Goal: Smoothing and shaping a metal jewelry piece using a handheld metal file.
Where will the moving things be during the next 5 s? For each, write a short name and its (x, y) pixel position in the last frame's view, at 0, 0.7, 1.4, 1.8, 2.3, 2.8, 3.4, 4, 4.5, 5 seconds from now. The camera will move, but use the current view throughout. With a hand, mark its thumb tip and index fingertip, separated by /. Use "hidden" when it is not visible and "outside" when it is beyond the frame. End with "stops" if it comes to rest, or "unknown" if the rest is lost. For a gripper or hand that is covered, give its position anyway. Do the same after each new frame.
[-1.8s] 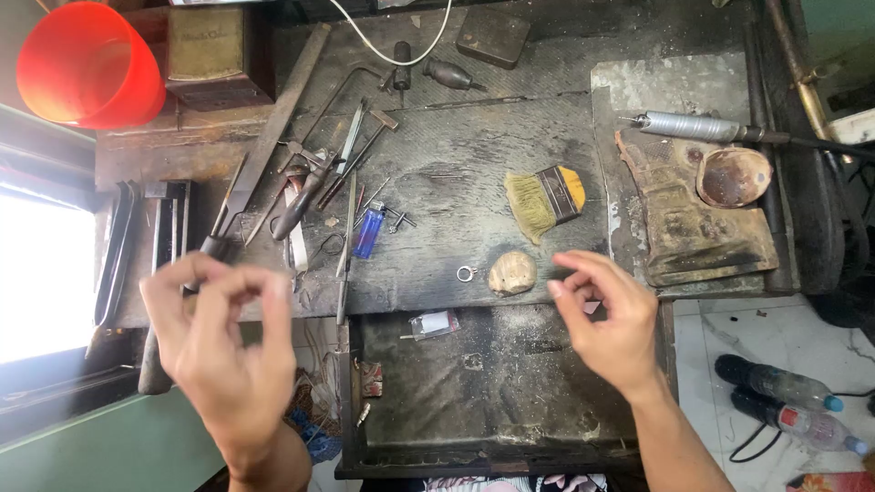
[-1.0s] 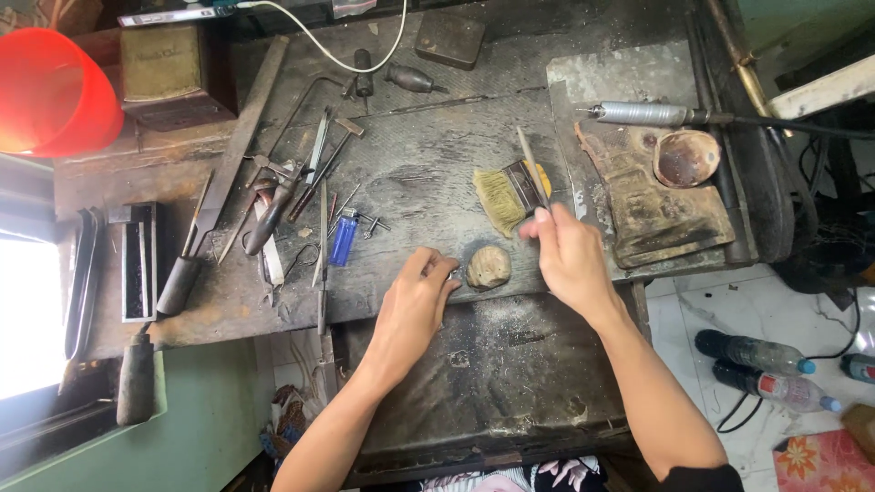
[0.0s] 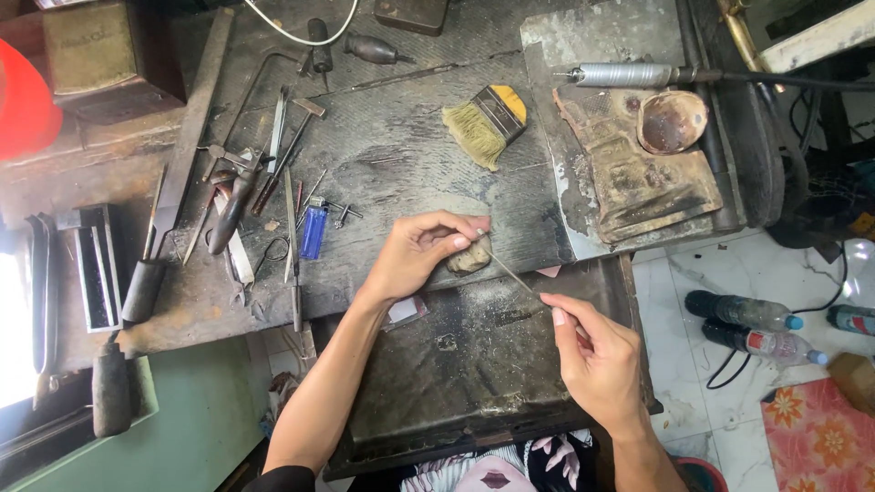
slim metal hand file: (515, 277) (507, 260) (493, 245) (505, 266) (512, 269) (504, 263) (507, 267) stops
left hand: (467, 246)/(472, 238) (479, 240)/(469, 195) (477, 242)/(461, 201) (478, 240)/(460, 202) stops
right hand: (557, 318)/(545, 299) (534, 293)/(518, 281) (517, 278)/(500, 265) (537, 308)/(521, 292) (538, 313)/(534, 292) (532, 303)/(517, 286) (535, 309)/(523, 293) (534, 315)/(529, 290) (531, 311)/(520, 297) (529, 315)/(518, 299)

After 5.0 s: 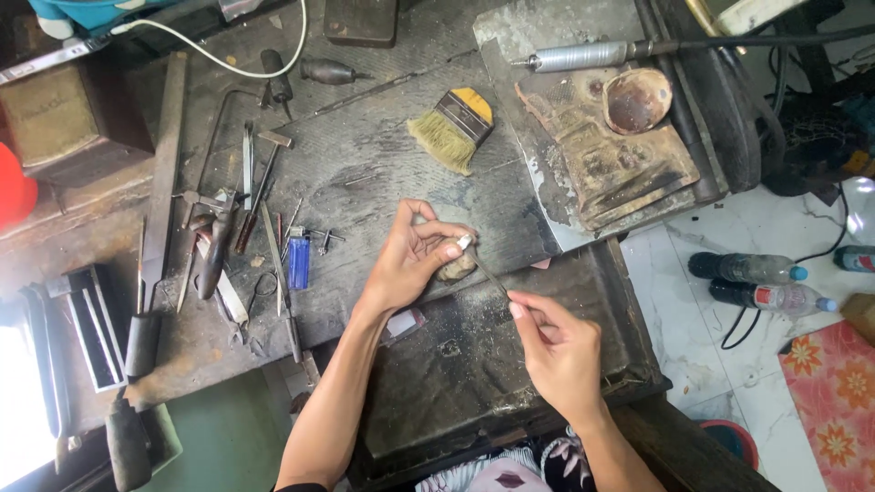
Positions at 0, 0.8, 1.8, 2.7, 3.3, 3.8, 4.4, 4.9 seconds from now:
slim metal hand file: (491, 275) (463, 236) (458, 235) (474, 250) (458, 230) (458, 229) (479, 255) (475, 251)
right hand: (519, 315)/(506, 301) (483, 259)/(472, 252) (485, 266)/(471, 256) (496, 274)/(485, 266) (489, 258)/(477, 254) (495, 266)/(479, 258) (509, 284)/(493, 276) (501, 277)/(486, 271)

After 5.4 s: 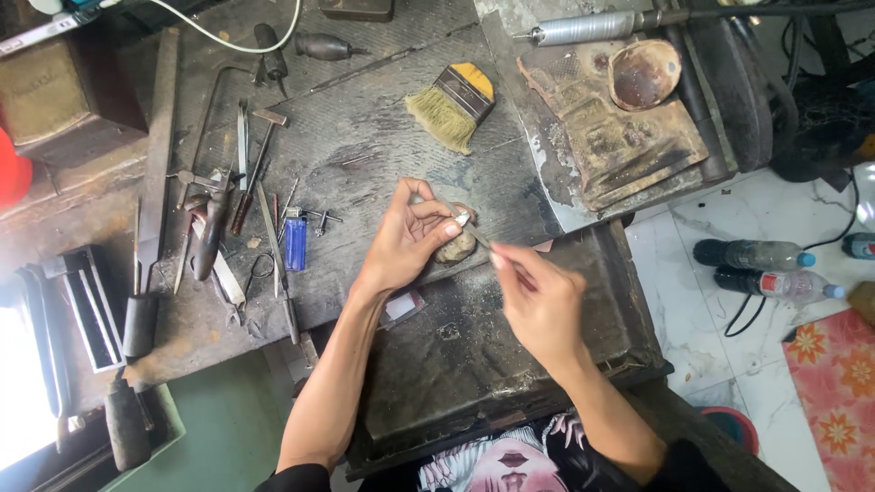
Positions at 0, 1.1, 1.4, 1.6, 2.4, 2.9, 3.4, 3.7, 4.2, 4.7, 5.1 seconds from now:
slim metal hand file: (476, 235) (488, 245) (469, 226) (487, 241) (480, 240) (483, 242) (485, 246) (462, 216) (462, 222) (470, 235) (466, 229)
right hand: (501, 258)/(487, 250) (523, 280)/(509, 270) (494, 251)/(480, 243) (517, 271)/(505, 260) (507, 270)/(495, 257) (508, 274)/(499, 261) (512, 279)/(502, 265) (484, 241)/(474, 230) (486, 255)/(474, 243) (500, 282)/(485, 266) (492, 271)/(478, 255)

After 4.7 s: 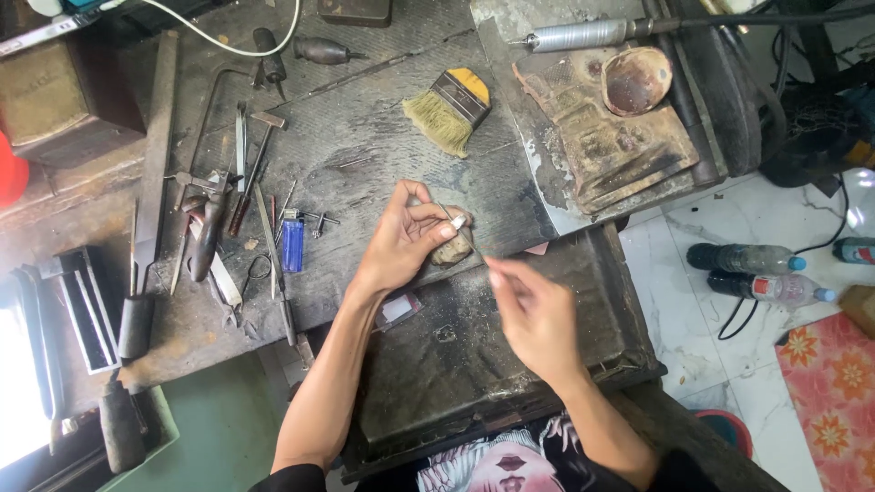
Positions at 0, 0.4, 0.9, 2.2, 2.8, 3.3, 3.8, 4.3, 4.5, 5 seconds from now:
slim metal hand file: (466, 236) (462, 230) (474, 246) (460, 229) (484, 253) (510, 258) (497, 252) (497, 251) (491, 256) (485, 258)
left hand: (451, 228)/(428, 202) (452, 228)/(429, 201) (452, 229)/(429, 202) (453, 230)/(431, 201) (455, 229)/(431, 200) (456, 232)/(423, 198) (470, 242)/(463, 223) (457, 230)/(458, 224) (461, 230)/(450, 196) (459, 230)/(439, 193)
right hand: (495, 283)/(480, 267) (487, 271)/(473, 256) (502, 290)/(486, 275) (489, 263)/(474, 249) (515, 289)/(499, 274) (551, 297)/(541, 285) (537, 285)/(522, 276) (536, 287)/(522, 275) (521, 295)/(504, 278) (517, 296)/(501, 278)

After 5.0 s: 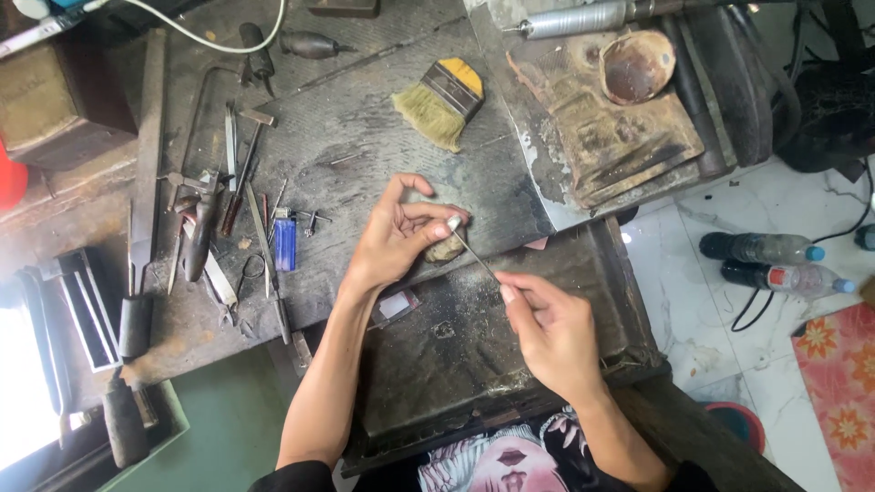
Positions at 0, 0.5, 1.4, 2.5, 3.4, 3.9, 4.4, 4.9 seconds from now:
slim metal hand file: (477, 257) (475, 257) (467, 244) (447, 214) (459, 231) (471, 252) (473, 253) (459, 231)
right hand: (510, 296)/(494, 277) (503, 298)/(487, 281) (497, 288)/(480, 276) (473, 257)/(458, 245) (486, 285)/(469, 262) (502, 306)/(485, 288) (501, 302)/(487, 285) (487, 276)/(472, 262)

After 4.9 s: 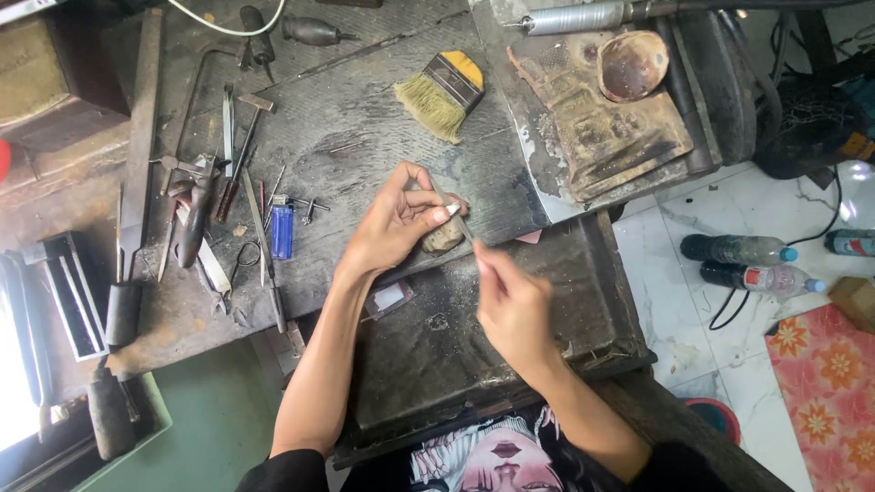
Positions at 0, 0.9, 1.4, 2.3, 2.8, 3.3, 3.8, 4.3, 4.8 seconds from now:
slim metal hand file: (458, 219) (447, 199) (444, 196) (454, 209) (462, 230) (468, 244) (464, 228) (453, 208) (452, 207)
right hand: (485, 264)/(470, 250) (481, 254)/(464, 238) (476, 247)/(460, 230) (479, 249)/(464, 230) (489, 282)/(473, 265) (490, 292)/(476, 286) (484, 273)/(468, 265) (475, 247)/(456, 237) (477, 244)/(457, 234)

